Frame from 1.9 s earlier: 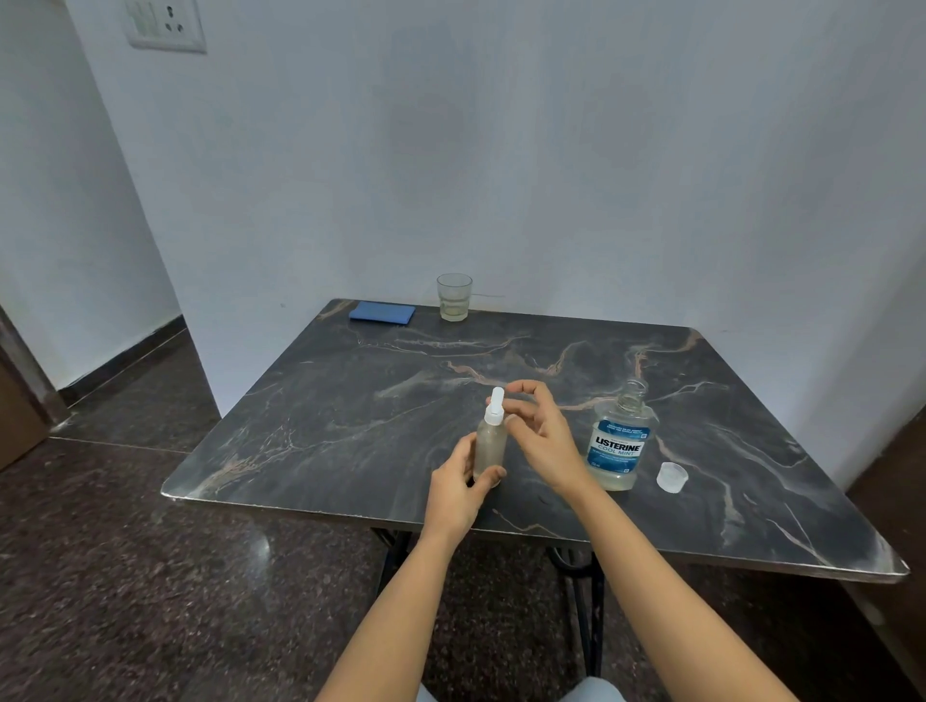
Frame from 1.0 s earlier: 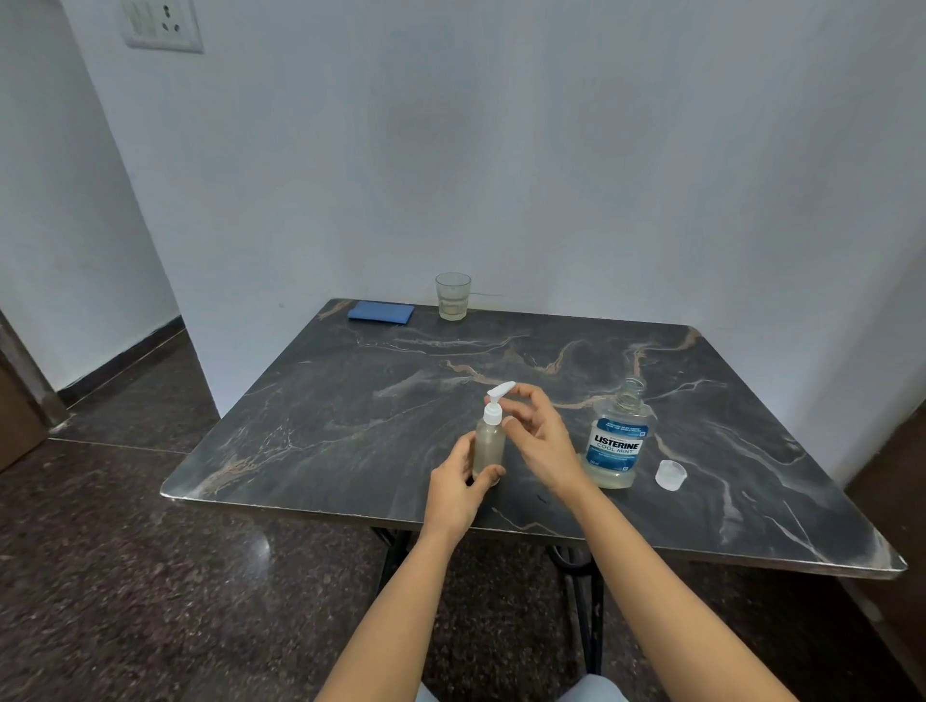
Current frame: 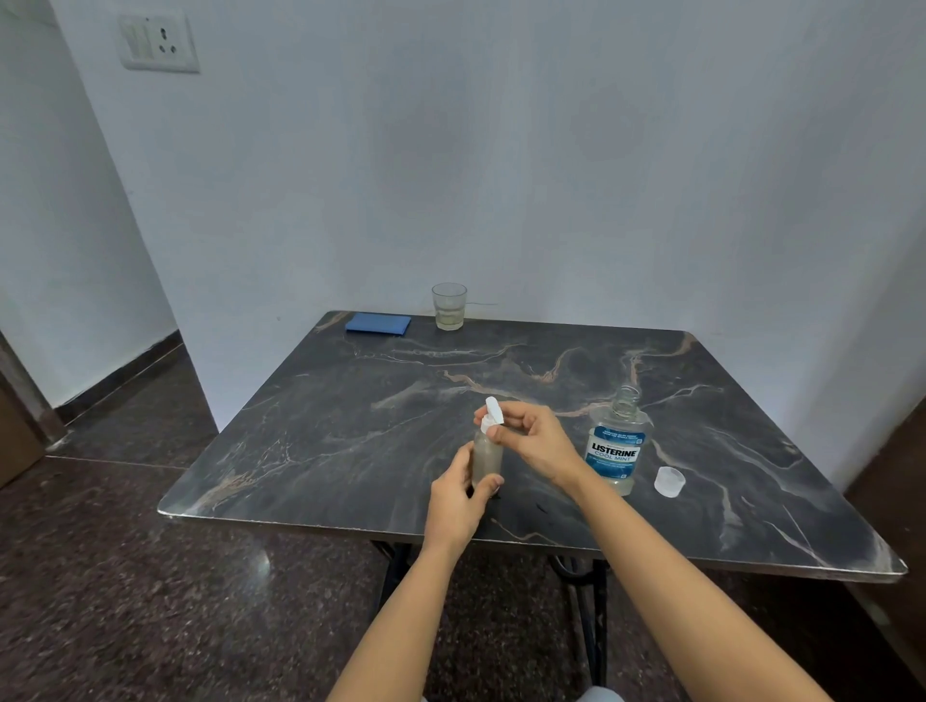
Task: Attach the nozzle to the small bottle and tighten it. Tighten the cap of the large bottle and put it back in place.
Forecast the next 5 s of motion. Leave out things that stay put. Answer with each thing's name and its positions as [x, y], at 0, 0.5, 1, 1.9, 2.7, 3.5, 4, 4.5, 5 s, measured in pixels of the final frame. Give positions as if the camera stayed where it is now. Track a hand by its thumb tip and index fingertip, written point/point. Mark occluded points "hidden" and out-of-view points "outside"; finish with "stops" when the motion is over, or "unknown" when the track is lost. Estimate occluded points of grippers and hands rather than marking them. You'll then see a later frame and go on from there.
translucent white bottle cap: [668, 482] [668, 482] [668, 482] [671, 481] [632, 393] stops
left hand: [497, 477]/[487, 446] [498, 472]/[486, 451] [497, 472]/[487, 447] [586, 503]/[562, 467] [635, 445]/[611, 409] [635, 445]/[615, 410] [635, 443]/[613, 413] [627, 456]/[589, 419] [445, 450]/[440, 448]
right hand: [488, 429]/[477, 413] [488, 423]/[486, 407] [490, 425]/[489, 405] [666, 484]/[680, 468] [643, 400]/[607, 392] [619, 408]/[624, 395] [606, 379]/[647, 405] [598, 384]/[642, 406] [532, 389]/[537, 377]

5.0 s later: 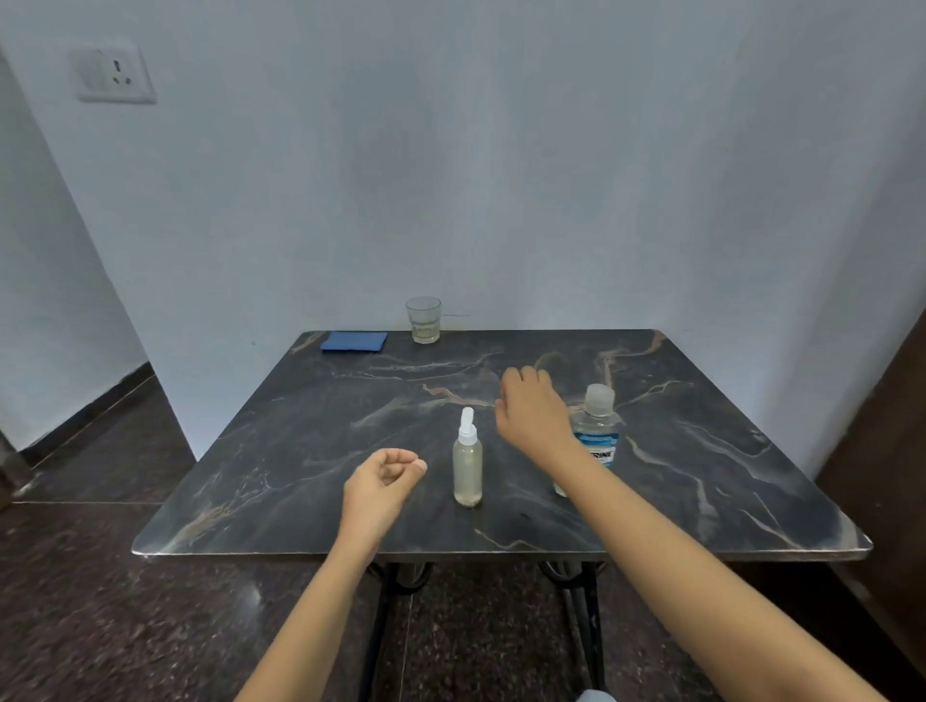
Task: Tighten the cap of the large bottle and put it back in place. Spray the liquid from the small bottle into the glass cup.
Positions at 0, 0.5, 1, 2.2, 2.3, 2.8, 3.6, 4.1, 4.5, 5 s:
small clear bottle: [467, 472] [467, 472] [467, 472] [467, 472] [467, 472] [467, 472] [460, 419] [430, 428] [427, 432] [425, 434]
white pump nozzle: [467, 426] [467, 426] [467, 426] [467, 426] [467, 426] [467, 426] [434, 369] [386, 410] stops
clear glass cup: [424, 320] [424, 320] [421, 313] [399, 348] [391, 359] [370, 437] stops
left hand: [423, 465]/[418, 463] [437, 382]/[410, 373] [446, 329]/[405, 317] [417, 345]/[381, 328] [412, 363]/[374, 342] [396, 442]/[354, 408] [393, 456]/[348, 418] [392, 456]/[352, 420] stops
right hand: [506, 398]/[511, 385] [473, 384]/[479, 381] [464, 379]/[472, 376] [475, 392]/[475, 387] [478, 400]/[476, 393] [482, 437]/[472, 409] [426, 406]/[438, 383] [411, 433]/[375, 391] [408, 430]/[377, 396] [409, 427]/[380, 397]

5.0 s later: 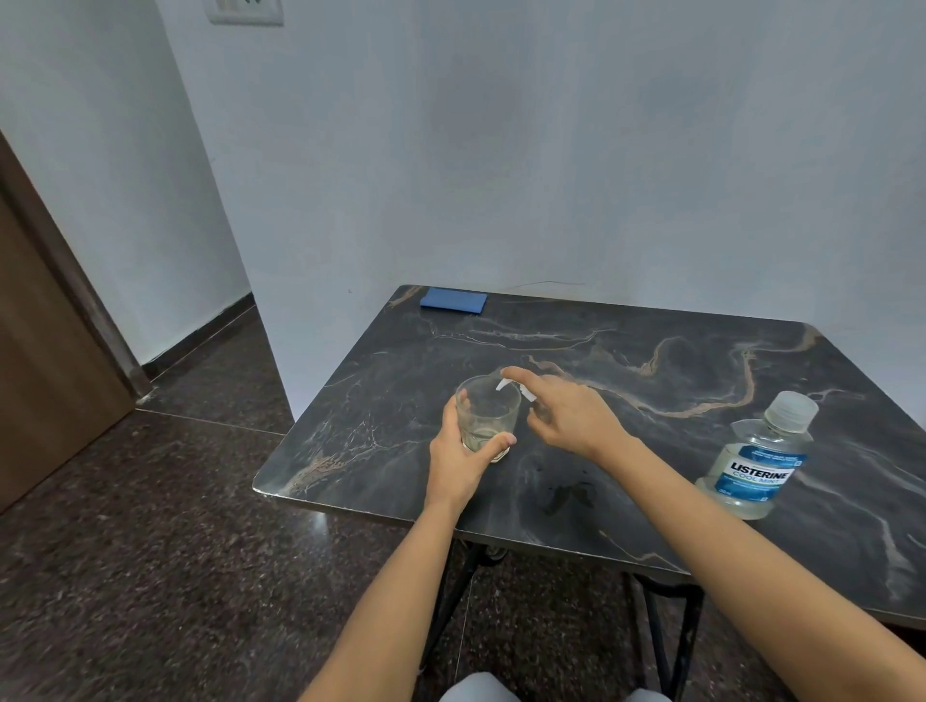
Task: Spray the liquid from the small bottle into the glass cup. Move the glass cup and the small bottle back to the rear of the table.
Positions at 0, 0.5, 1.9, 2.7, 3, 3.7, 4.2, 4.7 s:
small clear bottle: [547, 415] [542, 415] [610, 396] [611, 412] [607, 379] [591, 289] stops
white pump nozzle: [514, 385] [510, 384] [628, 345] [620, 365] [625, 334] [600, 255] [593, 257] [593, 258]
clear glass cup: [488, 415] [487, 416] [488, 416] [490, 413] [496, 371] [535, 286] stops
left hand: [514, 437]/[472, 391] [515, 436]/[472, 391] [515, 436]/[471, 391] [523, 434]/[472, 392] [526, 385]/[481, 349] [553, 296]/[523, 271] [551, 295]/[516, 271] [548, 297]/[504, 281]
right hand: [533, 407]/[505, 369] [532, 403]/[503, 368] [590, 364]/[617, 345] [598, 430]/[616, 400] [595, 390]/[611, 369] [585, 297]/[597, 288] [586, 304]/[593, 295] [587, 322]/[602, 298]

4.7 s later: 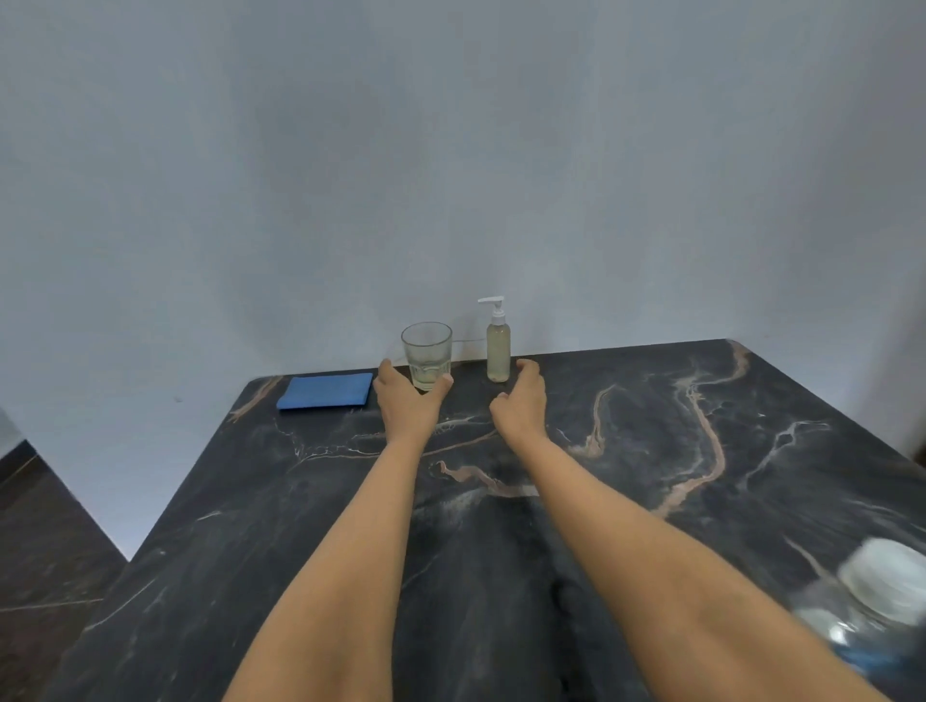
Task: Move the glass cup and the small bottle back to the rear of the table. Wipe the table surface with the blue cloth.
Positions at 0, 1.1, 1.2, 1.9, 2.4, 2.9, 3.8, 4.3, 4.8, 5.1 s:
Listerine bottle: [846, 637] [846, 637] [832, 645] [725, 473] [611, 326] [589, 331] stops
translucent white bottle cap: [886, 579] [886, 579] [889, 573] [742, 402] [623, 277] [596, 287] stops
blue cloth: [326, 391] [326, 391] [326, 391] [326, 391] [326, 391] [326, 391] [323, 391] [326, 398] [536, 496] [753, 599]
left hand: [450, 378]/[386, 363] outside/[575, 673] outside/[579, 664] [527, 542]/[492, 506] [474, 436]/[453, 420] [467, 429]/[448, 422] [307, 489]/[286, 479] [306, 486]/[291, 487] [383, 575]/[357, 536] outside/[452, 640]
right hand: [507, 401]/[520, 363] outside outside [682, 490]/[759, 455] [580, 336]/[626, 322] [564, 345]/[604, 330] [354, 402]/[351, 392] [355, 392]/[359, 389] [573, 459]/[568, 471] [830, 559]/[799, 553]

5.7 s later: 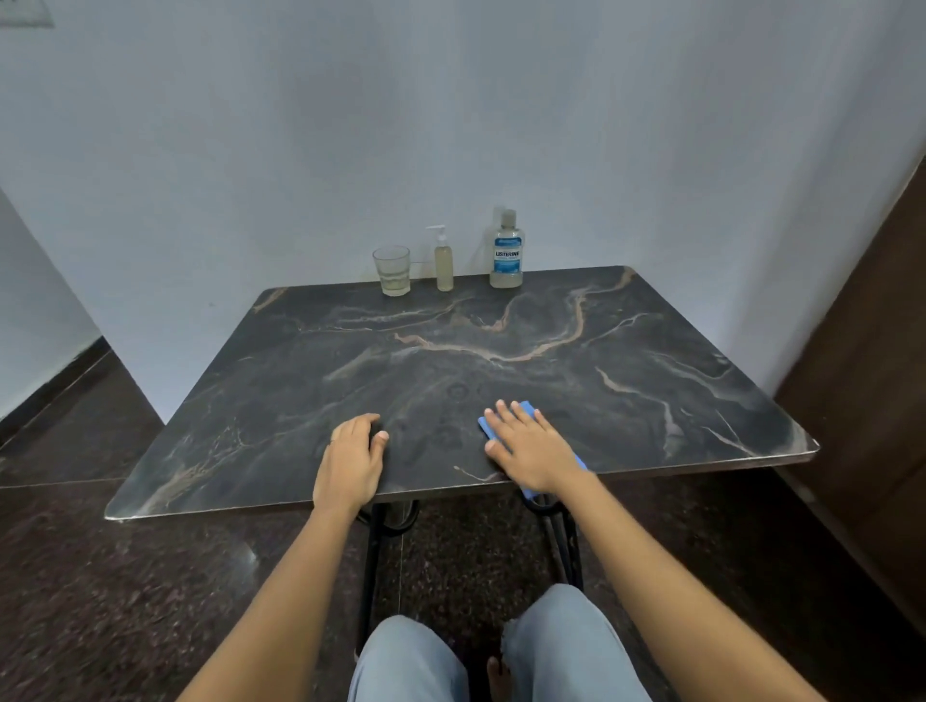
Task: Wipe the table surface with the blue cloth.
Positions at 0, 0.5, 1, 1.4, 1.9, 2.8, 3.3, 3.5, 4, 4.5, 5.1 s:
blue cloth: [528, 444] [535, 427] [562, 443] [481, 445] [523, 418] [493, 393] [366, 476] [459, 454] [406, 391] [330, 478] [395, 373]
left hand: [378, 431]/[374, 418] [383, 428]/[377, 411] [382, 431]/[376, 416] [377, 429]/[377, 421] [351, 433]/[350, 422] [305, 433]/[311, 422] [275, 427]/[286, 428] [272, 428]/[279, 429] [212, 436]/[219, 433] [213, 437]/[216, 428] [199, 436]/[198, 425]
right hand: [492, 436]/[492, 405] [507, 420]/[503, 393] [541, 431]/[530, 404] [454, 440]/[448, 410] [497, 410]/[494, 384] [472, 383]/[474, 362] [349, 470]/[333, 442] [444, 438]/[433, 412] [384, 385]/[384, 361] [313, 471]/[291, 446] [366, 369]/[369, 349]

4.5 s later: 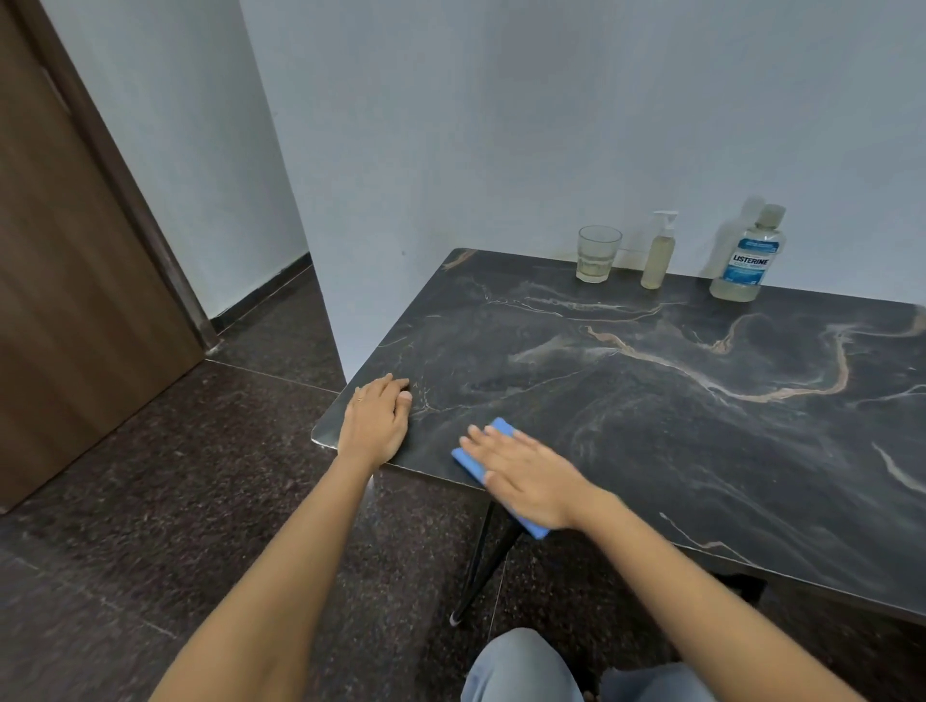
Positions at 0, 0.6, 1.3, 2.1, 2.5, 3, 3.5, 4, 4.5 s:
blue cloth: [509, 473] [584, 372] [484, 477] [431, 355] [416, 442] [485, 362] [509, 470] [640, 369] [506, 410]
left hand: [404, 392]/[405, 382] [391, 385]/[389, 373] [384, 378]/[386, 386] [366, 372]/[352, 357] [363, 370]/[353, 359] [380, 381]/[374, 369] [389, 385]/[376, 378] [458, 394]/[445, 377] [452, 389]/[438, 371]
right hand: [498, 462]/[478, 427] [557, 360]/[560, 338] [462, 473]/[435, 439] [411, 348]/[410, 327] [395, 446]/[371, 418] [462, 357]/[461, 334] [486, 466]/[462, 430] [617, 354]/[619, 335] [479, 405]/[469, 376]

